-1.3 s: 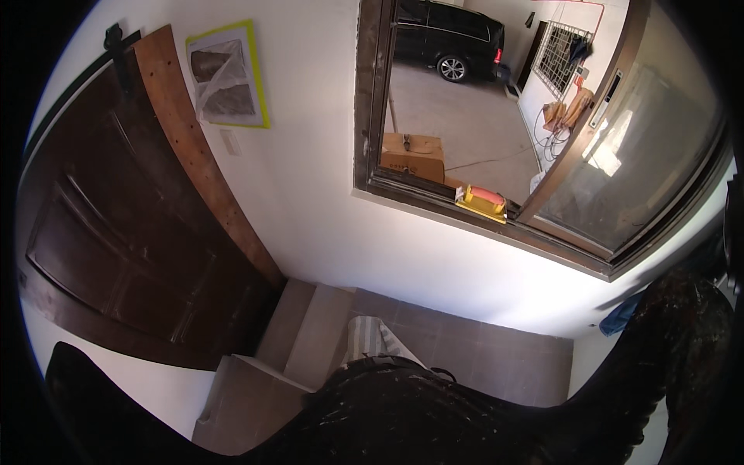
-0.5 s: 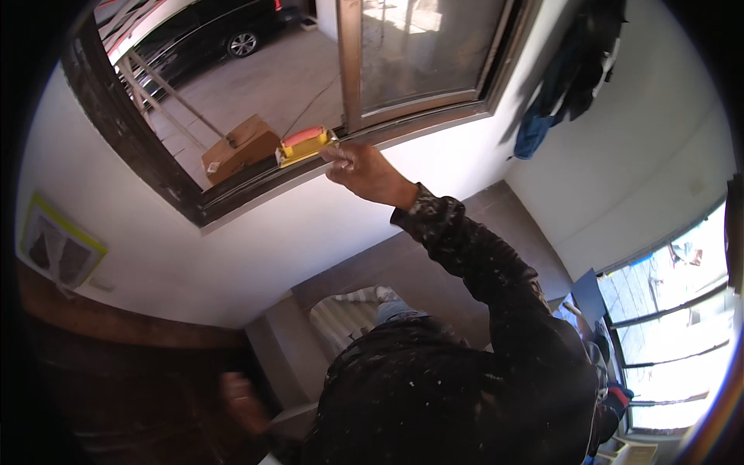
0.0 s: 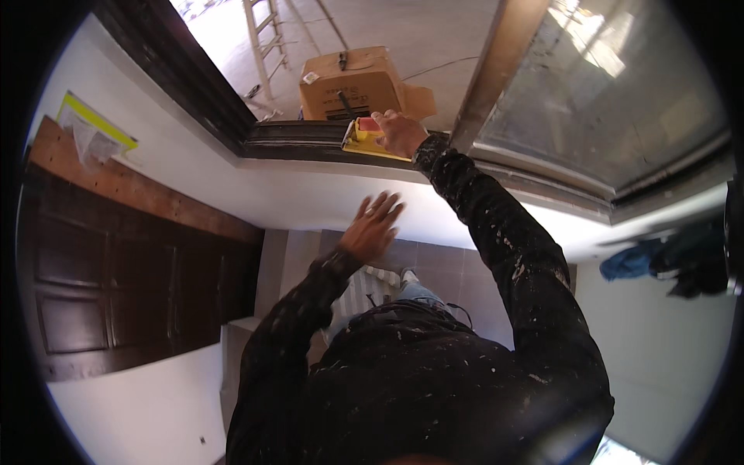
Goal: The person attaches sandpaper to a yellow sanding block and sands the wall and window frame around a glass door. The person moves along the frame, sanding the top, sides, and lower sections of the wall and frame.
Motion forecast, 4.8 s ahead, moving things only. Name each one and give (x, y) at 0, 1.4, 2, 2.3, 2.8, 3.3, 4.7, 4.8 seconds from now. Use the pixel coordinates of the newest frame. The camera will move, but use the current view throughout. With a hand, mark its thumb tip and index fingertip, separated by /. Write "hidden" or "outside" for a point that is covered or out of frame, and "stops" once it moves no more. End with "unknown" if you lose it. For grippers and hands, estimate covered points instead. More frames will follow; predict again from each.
yellow sanding block with red handle: (375, 137) (325, 180) (287, 181) (412, 191) (453, 198) (330, 183) (292, 184) (268, 181)
left hand: (395, 230)/(401, 204) (300, 265)/(299, 254) (275, 187)/(272, 192) (395, 202)/(388, 203) (433, 212)/(421, 211) (305, 191)/(313, 184) (208, 114)/(163, 120) (206, 115)/(161, 120)
right hand: (378, 140)/(377, 116) (330, 183)/(320, 164) (283, 180)/(277, 163) (415, 194)/(403, 174) (457, 203)/(442, 179) (330, 184)/(315, 163) (283, 179)/(278, 161) (258, 177)/(257, 163)

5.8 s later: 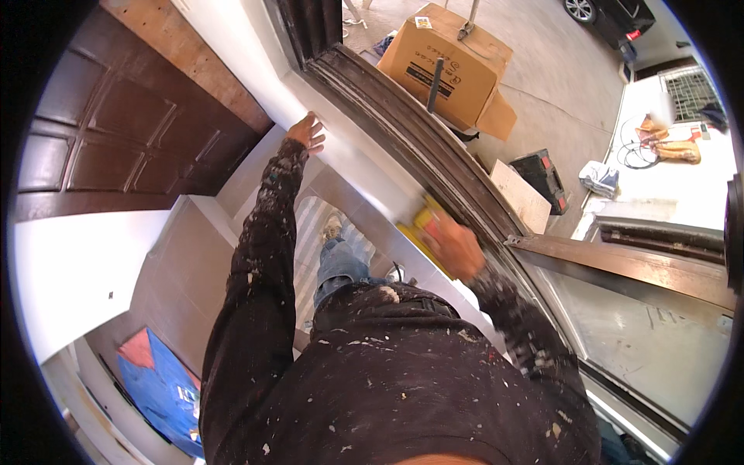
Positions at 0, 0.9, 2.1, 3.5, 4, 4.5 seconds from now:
yellow sanding block with red handle: (430, 231) (501, 308) (423, 218) (507, 324) (527, 340) (513, 322)
left hand: (311, 112)/(313, 114) (379, 148)/(336, 96) (393, 155)/(375, 131) (460, 252)/(423, 194) (473, 253)/(438, 199) (475, 255)/(440, 208)
right hand: (421, 238)/(430, 218) (497, 311)/(507, 290) (412, 213)/(426, 200) (496, 330)/(504, 312) (519, 344)/(524, 334) (502, 332)/(512, 315)

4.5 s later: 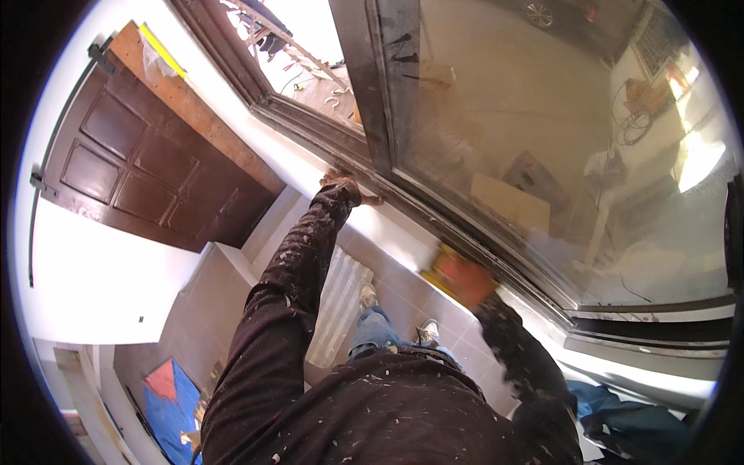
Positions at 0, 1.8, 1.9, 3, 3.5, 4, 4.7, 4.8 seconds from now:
yellow sanding block with red handle: (450, 272) (523, 329) (526, 331) (545, 355) (540, 368) (533, 333) (439, 266) (484, 298)
left hand: (380, 204)/(347, 177) (370, 208)/(338, 169) (370, 208)/(340, 169) (350, 146)/(353, 151) (373, 184)/(349, 158) (464, 297)/(462, 292) (411, 255)/(421, 252) (443, 290)/(454, 283)
right hand: (436, 283)/(448, 265) (515, 341)/(527, 321) (516, 340)/(528, 322) (551, 356)/(543, 356) (544, 365)/(541, 362) (527, 342)/(536, 326) (450, 286)/(455, 271) (491, 314)/(498, 302)

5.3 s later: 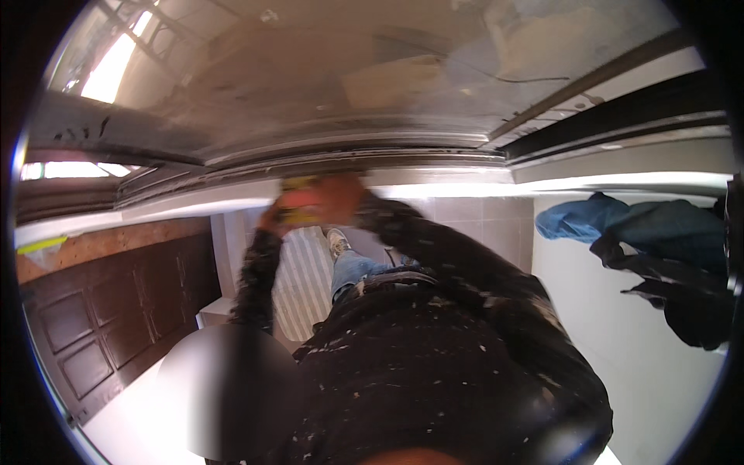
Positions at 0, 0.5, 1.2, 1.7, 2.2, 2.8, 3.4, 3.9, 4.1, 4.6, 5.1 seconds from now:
yellow sanding block with red handle: (309, 200) (471, 192) (255, 209) (474, 193) (257, 204) (329, 196) (457, 192) (219, 212) (222, 199) (394, 190) (266, 203)
left hand: (285, 200)/(296, 194) (434, 190)/(439, 197) (237, 206)/(249, 204) (446, 182)/(448, 192) (258, 213)/(257, 199) (305, 215)/(311, 192) (424, 185)/(426, 198) (211, 202)/(218, 199) (210, 195)/(218, 193) (347, 189)/(358, 191) (249, 197)/(263, 200)
right hand: (306, 218)/(308, 199) (466, 200)/(466, 185) (258, 215)/(246, 204) (478, 201)/(479, 182) (239, 224)/(236, 213) (336, 210)/(338, 191) (458, 205)/(454, 183) (206, 221)/(203, 203) (207, 211)/(206, 192) (366, 206)/(349, 175) (246, 216)/(230, 197)

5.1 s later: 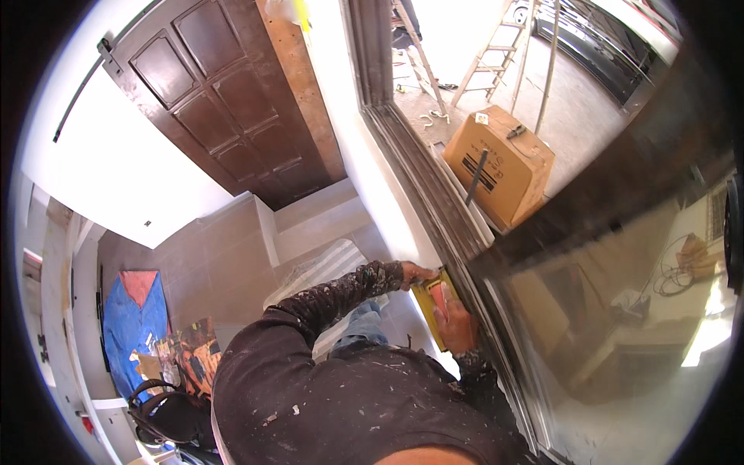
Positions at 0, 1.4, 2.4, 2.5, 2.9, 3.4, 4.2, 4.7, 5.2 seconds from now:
yellow sanding block with red handle: (441, 306) (367, 146) (470, 352) (466, 348) (425, 262) (458, 401) (455, 336) (499, 458) (452, 328)
left hand: (432, 275)/(429, 283) (333, 217)/(337, 210) (428, 258)/(449, 264) (389, 236)/(403, 219) (360, 198)/(366, 185) (453, 243)/(467, 231) (441, 271)/(444, 279) (428, 254)/(428, 262) (441, 262)/(436, 270)
right hand: (436, 309)/(447, 284) (366, 144)/(375, 129) (465, 369)/(480, 345) (461, 365)/(476, 338) (420, 269)/(428, 247) (460, 408)/(475, 398) (454, 349)/(458, 351) outside/(499, 464) (449, 347)/(456, 337)

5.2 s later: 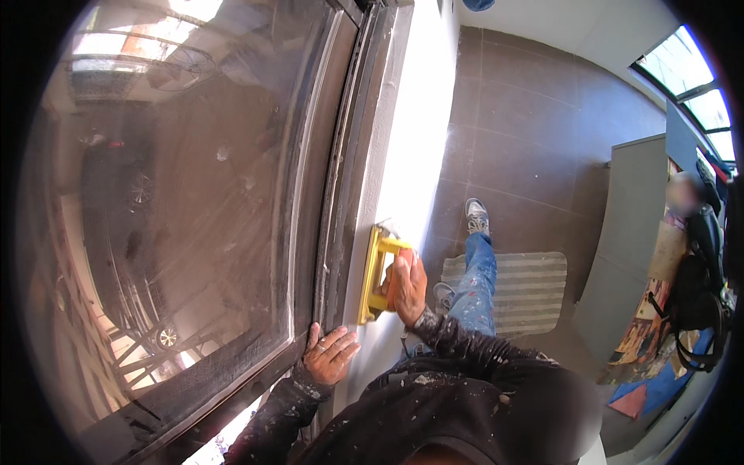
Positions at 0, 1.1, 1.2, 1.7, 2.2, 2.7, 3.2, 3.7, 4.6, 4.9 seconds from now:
yellow sanding block with red handle: (384, 274) (391, 224) (401, 135) (397, 179) (409, 105) (393, 200) (405, 107) (393, 201) (418, 60) (379, 297)
right hand: (401, 258)/(390, 252) (403, 205)/(399, 201) (417, 112)/(412, 119) (393, 177)/(404, 158) (422, 78)/(416, 88) (405, 179)/(403, 188) (420, 82)/(416, 94) (402, 181)/(402, 176) (425, 38)/(423, 52) (382, 281)/(383, 271)

